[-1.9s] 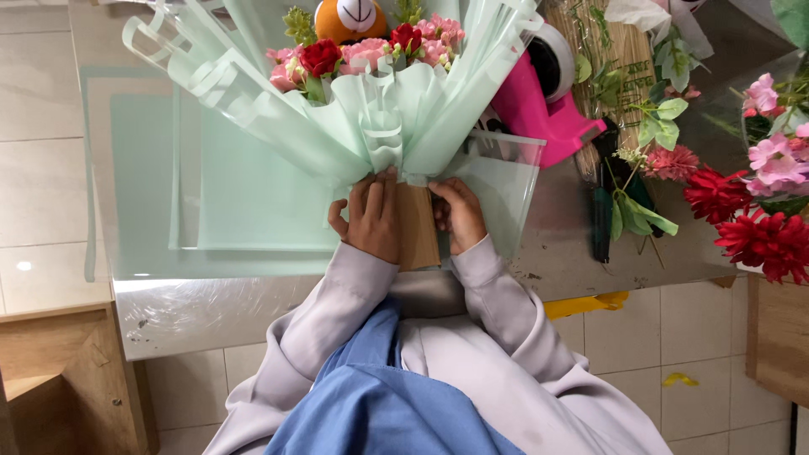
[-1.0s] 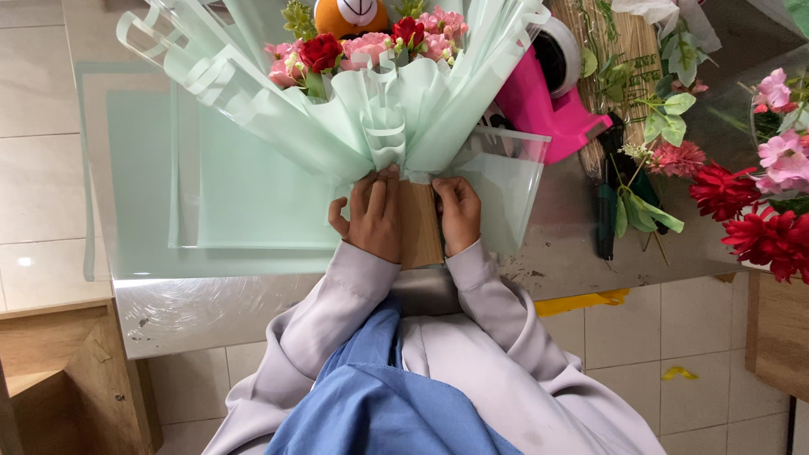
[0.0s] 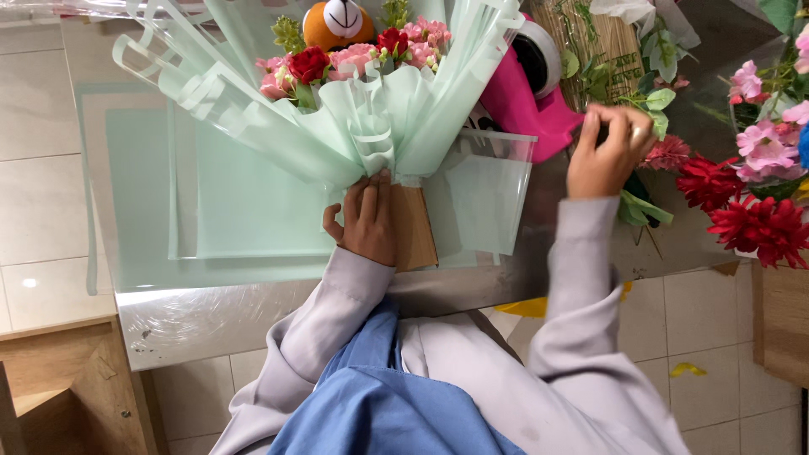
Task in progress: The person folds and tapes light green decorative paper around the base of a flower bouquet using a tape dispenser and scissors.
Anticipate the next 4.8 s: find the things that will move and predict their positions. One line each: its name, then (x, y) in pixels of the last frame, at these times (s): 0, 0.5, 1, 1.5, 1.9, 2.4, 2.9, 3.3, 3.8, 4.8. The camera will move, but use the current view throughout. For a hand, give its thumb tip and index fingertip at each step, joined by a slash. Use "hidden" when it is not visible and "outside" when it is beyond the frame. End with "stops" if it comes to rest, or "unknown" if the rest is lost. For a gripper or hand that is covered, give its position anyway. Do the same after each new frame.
strip of clear tape: hidden (582, 115) (571, 150) (446, 207) (380, 208) (379, 192) (379, 188) (378, 190) (377, 186) (378, 183)
left hand: (371, 202)/(385, 181) (372, 212)/(385, 180) (370, 211)/(383, 181) (374, 209)/(377, 181) (382, 224)/(382, 204) (394, 216)/(370, 195) (377, 210)/(365, 195) (380, 201)/(375, 208) (373, 198)/(371, 202) (369, 194)/(370, 201)
right hand: (590, 113)/(596, 120) (580, 111)/(590, 122) (579, 156)/(571, 168) (450, 206)/(452, 210) (387, 212)/(387, 214) (397, 198)/(396, 200) (402, 194)/(391, 195) (400, 197)/(390, 198) (394, 188)/(413, 163) (388, 181)/(420, 170)

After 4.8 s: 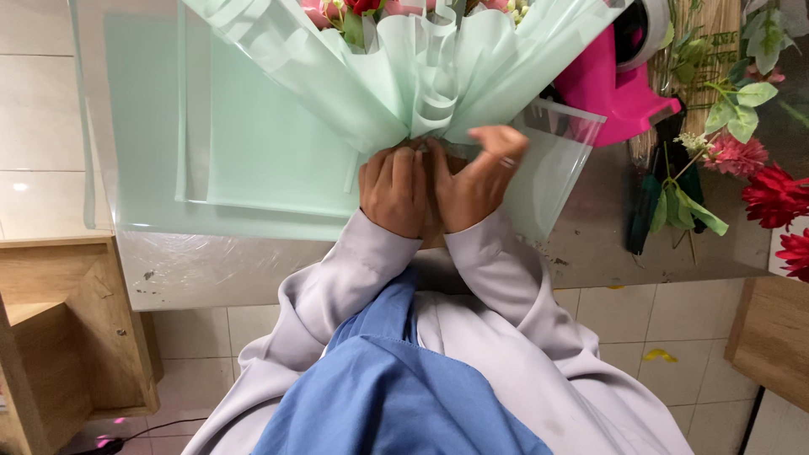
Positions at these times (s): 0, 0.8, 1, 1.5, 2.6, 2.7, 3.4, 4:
flower bouquet with teddy bear, green wrap and cardboard base: (423, 61) (425, 50) (425, 53) (425, 52) (419, 55) (418, 52) (422, 49) (424, 43)
left hand: (415, 157)/(413, 165) (419, 154)/(417, 163) (418, 155)/(415, 164) (408, 153)/(408, 163) (396, 146)/(389, 176) (397, 149)/(391, 178) (391, 145)/(384, 164) (357, 162)/(362, 161)
right hand: (431, 142)/(474, 135) (432, 164)/(424, 150) (435, 164)/(427, 146) (438, 164)/(422, 143) (433, 156)/(411, 142) (433, 154)/(411, 136) (424, 155)/(408, 142) (423, 166)/(389, 148)

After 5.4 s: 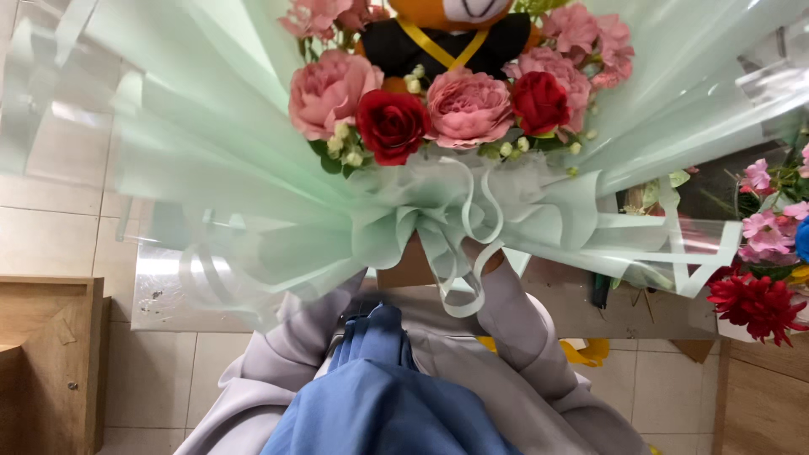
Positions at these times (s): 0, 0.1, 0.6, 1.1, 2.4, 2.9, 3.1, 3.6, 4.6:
flower bouquet with teddy bear, green wrap and cardboard base: (436, 171) (430, 167) (400, 145) (397, 141) (394, 136) (406, 143) (412, 144) (250, 135) (63, 193)
small light green wrapping sheet: (509, 228) (509, 228) (509, 228) (509, 228) (509, 228) (509, 228) (509, 228) (451, 214) (465, 226)
left hand: (346, 185)/(343, 180) (378, 196)/(392, 177) (416, 226)/(389, 166) (411, 228)/(394, 179) (402, 221)/(385, 179) (418, 237)/(404, 187) (425, 237)/(408, 189) (294, 180)/(269, 163) (20, 222)/(49, 201)
right hand: (471, 215)/(431, 218) (467, 218)/(442, 205) (417, 213)/(439, 176) (420, 210)/(431, 179) (421, 214)/(423, 195) (420, 210)/(430, 187) (423, 210)/(432, 187) (507, 217)/(527, 213) (545, 221)/(549, 226)

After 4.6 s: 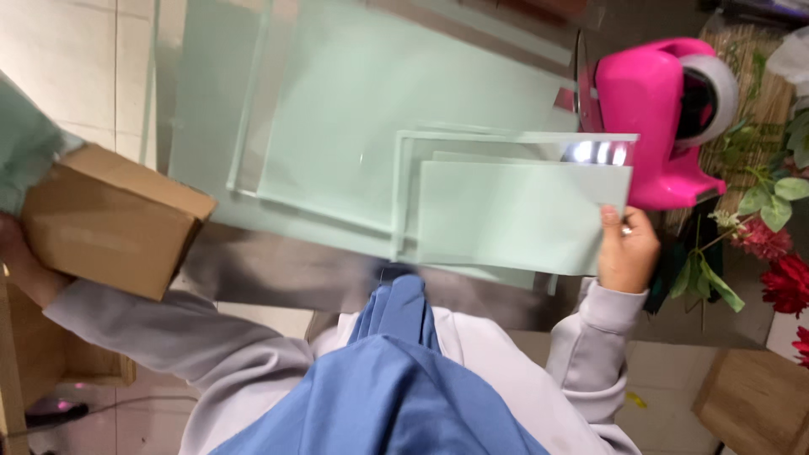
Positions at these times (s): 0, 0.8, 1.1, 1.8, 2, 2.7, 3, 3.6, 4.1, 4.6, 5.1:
flower bouquet with teddy bear, green wrap and cardboard base: (57, 183) outside outside (103, 90) (107, 61) (144, 35) (76, 55) outside outside outside outside
small light green wrapping sheet: (512, 205) (612, 117) (757, 94) (494, 144) (473, 161) (464, 146) (537, 157) (510, 161) outside outside outside
large light green wrapping sheet: (373, 107) (373, 107) (373, 107) (373, 107) (373, 107) (373, 107) (434, 143) (420, 162) outside outside outside
left hand: (5, 239)/(44, 183) (23, 126)/(59, 102) outside/(36, 113) (67, 151)/(87, 123) (79, 142)/(110, 107) (79, 114)/(119, 84) (46, 117)/(73, 80) (52, 119)/(91, 96) (81, 116)/(97, 100) (101, 131)/(109, 116) (260, 75)/(256, 87)
right hand: (611, 216)/(613, 221) (689, 180)/(715, 170) (800, 213)/outside (494, 241)/(486, 236) (477, 260)/(464, 260) (470, 250)/(462, 259) (567, 251)/(576, 253) (524, 243)/(539, 234) outside outside outside

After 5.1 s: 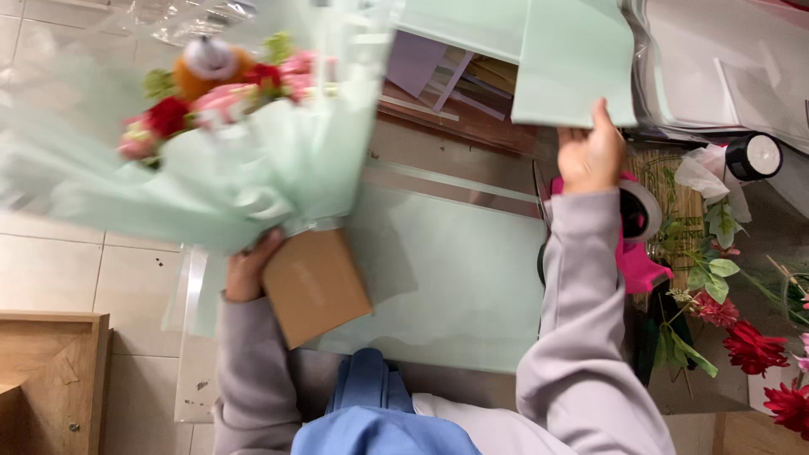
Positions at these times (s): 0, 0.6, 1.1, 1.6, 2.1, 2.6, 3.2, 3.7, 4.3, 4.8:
flower bouquet with teddy bear, green wrap and cardboard base: (240, 158) (371, 176) (363, 187) stops
small light green wrapping sheet: (575, 61) (554, 258) (353, 314) (367, 320) (364, 233) (410, 228) (371, 326) (430, 345) (424, 287) (344, 300)
left hand: (293, 221)/(281, 223) (381, 252)/(355, 222) (199, 361)/(290, 292) (283, 342)/(242, 290) (212, 337)/(253, 304) (250, 339)/(215, 316) (372, 389)/(368, 366) (384, 422)/(392, 396) (332, 363)/(343, 371) (359, 358)/(347, 345)
right hand: (605, 96)/(598, 106) (525, 409)/(481, 368) (454, 362)/(439, 369) (451, 306)/(448, 308) (449, 253)/(457, 254) (523, 280)/(538, 288) (426, 376)/(408, 313) (520, 306)/(505, 295) (517, 327)/(527, 323) (373, 362)/(372, 332)

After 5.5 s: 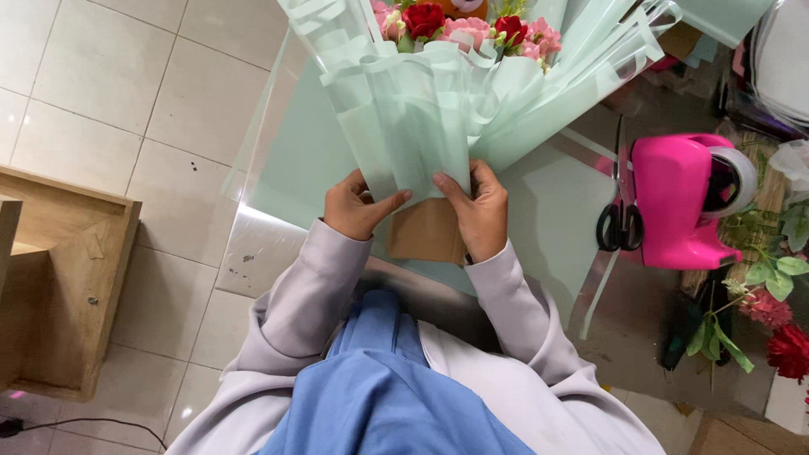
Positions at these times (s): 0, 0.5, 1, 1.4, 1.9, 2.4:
small light green wrapping sheet: (404, 126) (406, 123) (398, 114) (392, 122) (479, 207) (555, 229)
left hand: (415, 202)/(393, 186) (412, 197)/(392, 187) (401, 184)/(387, 179) (411, 194)/(387, 184) (505, 285)/(478, 281) (548, 272)/(561, 259)
right hand: (434, 181)/(446, 176) (433, 182)/(446, 175) (436, 171)/(454, 160) (437, 175)/(461, 164) (539, 253)/(524, 226) (606, 235)/(630, 209)

